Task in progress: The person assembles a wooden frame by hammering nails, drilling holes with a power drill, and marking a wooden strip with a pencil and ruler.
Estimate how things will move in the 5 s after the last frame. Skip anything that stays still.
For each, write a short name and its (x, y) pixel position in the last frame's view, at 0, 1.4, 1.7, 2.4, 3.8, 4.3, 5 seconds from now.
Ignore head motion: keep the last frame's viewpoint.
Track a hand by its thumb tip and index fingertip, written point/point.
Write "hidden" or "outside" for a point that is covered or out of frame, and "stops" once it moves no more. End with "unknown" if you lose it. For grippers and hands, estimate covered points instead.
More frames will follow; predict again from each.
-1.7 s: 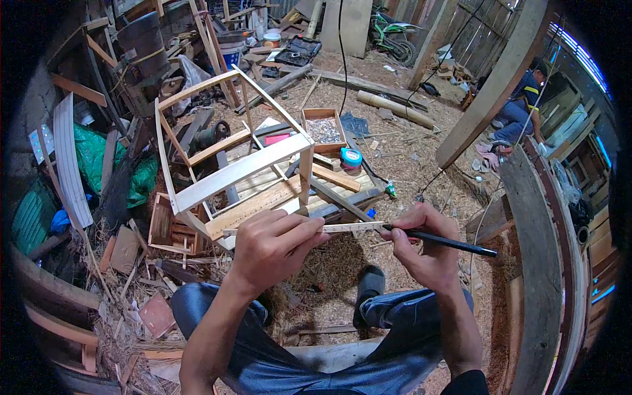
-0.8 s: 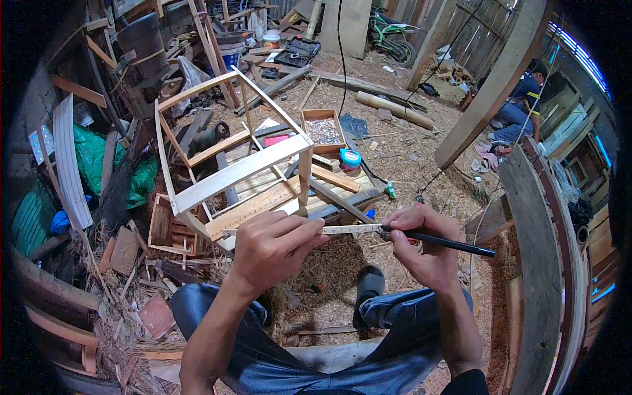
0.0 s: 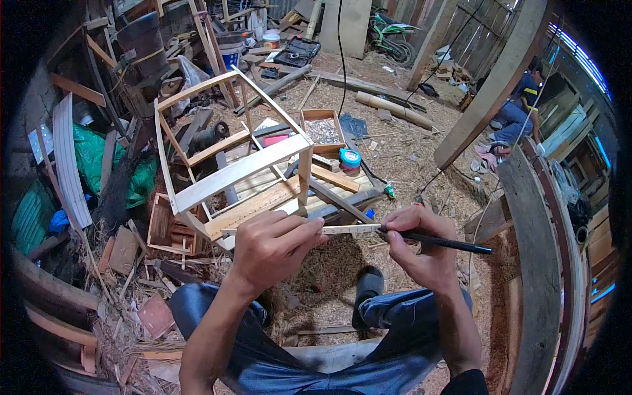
thin marked wooden strip: (328, 230) (347, 209) (343, 209) (309, 235) (346, 233) stops
black marking pen: (438, 241) (454, 229) (429, 234) (388, 262) (427, 248) (418, 256) (419, 254)
left hand: (322, 237)/(317, 225) (295, 220)/(291, 206) (295, 217)/(293, 201) (293, 191)/(301, 177) (342, 242)/(343, 227) stops
right hand: (391, 236)/(394, 229) (413, 210)/(415, 194) (398, 215)/(401, 200) (355, 240)/(353, 230) (369, 236)/(373, 225) (363, 244)/(365, 236) (364, 244)/(368, 235)

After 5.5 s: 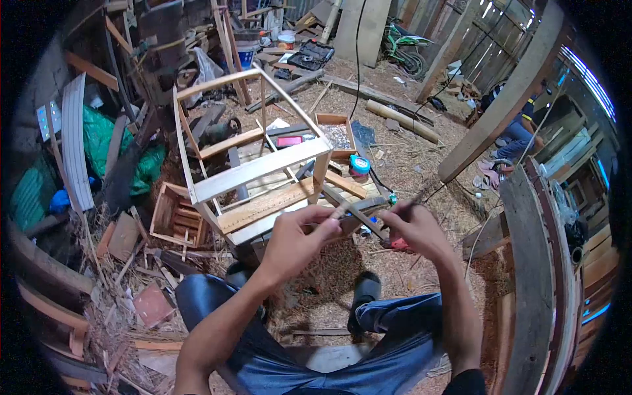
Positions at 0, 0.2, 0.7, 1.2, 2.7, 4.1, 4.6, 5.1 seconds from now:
thin marked wooden strip: (336, 214) (322, 209) (310, 230) (305, 238) hidden hidden hidden hidden
black marking pen: (407, 207) (377, 185) (345, 171) (353, 179) stops
wooden box frame: (255, 154) (255, 154) (255, 154) (255, 154) (234, 158) (252, 167) (253, 164) (253, 162)
left hand: (336, 221)/(338, 212) (328, 211)/(328, 207) (313, 234)/(308, 224) (305, 243)/(304, 236) (247, 231)/(244, 222) (239, 230)/(240, 223) (228, 252)/(232, 228) (229, 243)/(225, 223)
right hand: (382, 216)/(387, 219) (360, 201)/(372, 204) (343, 188)/(347, 182) (316, 234)/(309, 227) (316, 195)/(323, 174) (306, 213)/(312, 206) (310, 207)/(316, 207) (304, 210)/(310, 205)

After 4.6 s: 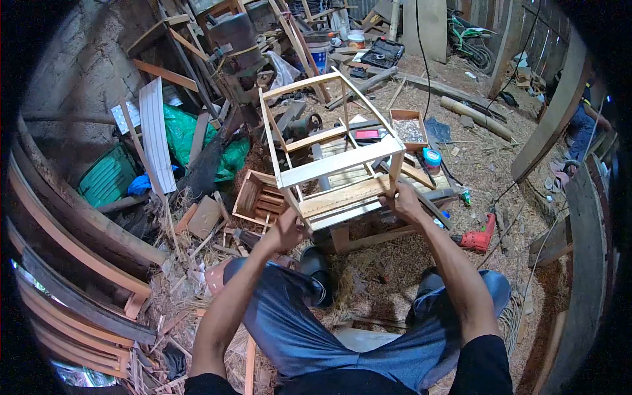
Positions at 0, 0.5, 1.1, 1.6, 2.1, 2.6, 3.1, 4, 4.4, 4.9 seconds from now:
left hand: (305, 228)/(311, 207) (307, 221)/(305, 203) (308, 204)/(306, 189) (360, 203)/(358, 198) (367, 196)/(368, 189) stops
right hand: (383, 193)/(389, 194) (377, 195)/(383, 192) (381, 190)/(387, 188) (380, 193)/(386, 188) (392, 200)/(390, 186) (391, 200)/(391, 190) (394, 196)/(394, 188) (410, 131)/(413, 131) (416, 128)/(414, 130) (418, 125)/(417, 126)

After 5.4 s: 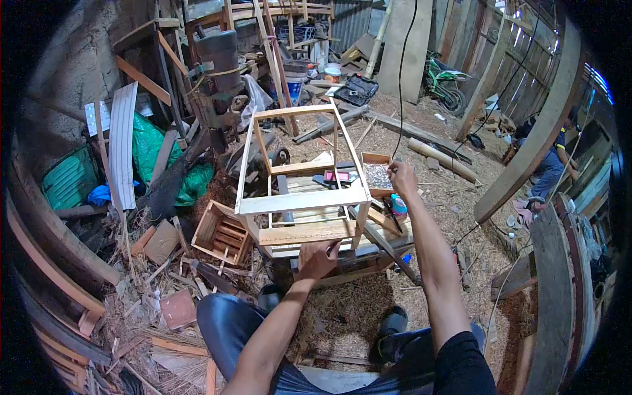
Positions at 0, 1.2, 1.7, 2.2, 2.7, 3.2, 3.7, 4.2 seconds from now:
small metal nail: hidden hidden hidden hidden (386, 268) (408, 273) (403, 281) (399, 280)
left hand: (341, 243)/(339, 238) (339, 243)/(337, 239) (339, 242)/(336, 239) (340, 241)/(340, 234) (330, 254)/(340, 245) (373, 281)/(379, 266) (375, 283)/(370, 269) (373, 285)/(371, 273)
right hand: (390, 168)/(392, 167) (379, 169)/(381, 168) (386, 164)/(389, 166) (402, 173)/(399, 172) (391, 269)/(391, 264) (412, 273)/(411, 269) (406, 281)/(409, 276) (402, 280)/(406, 275)

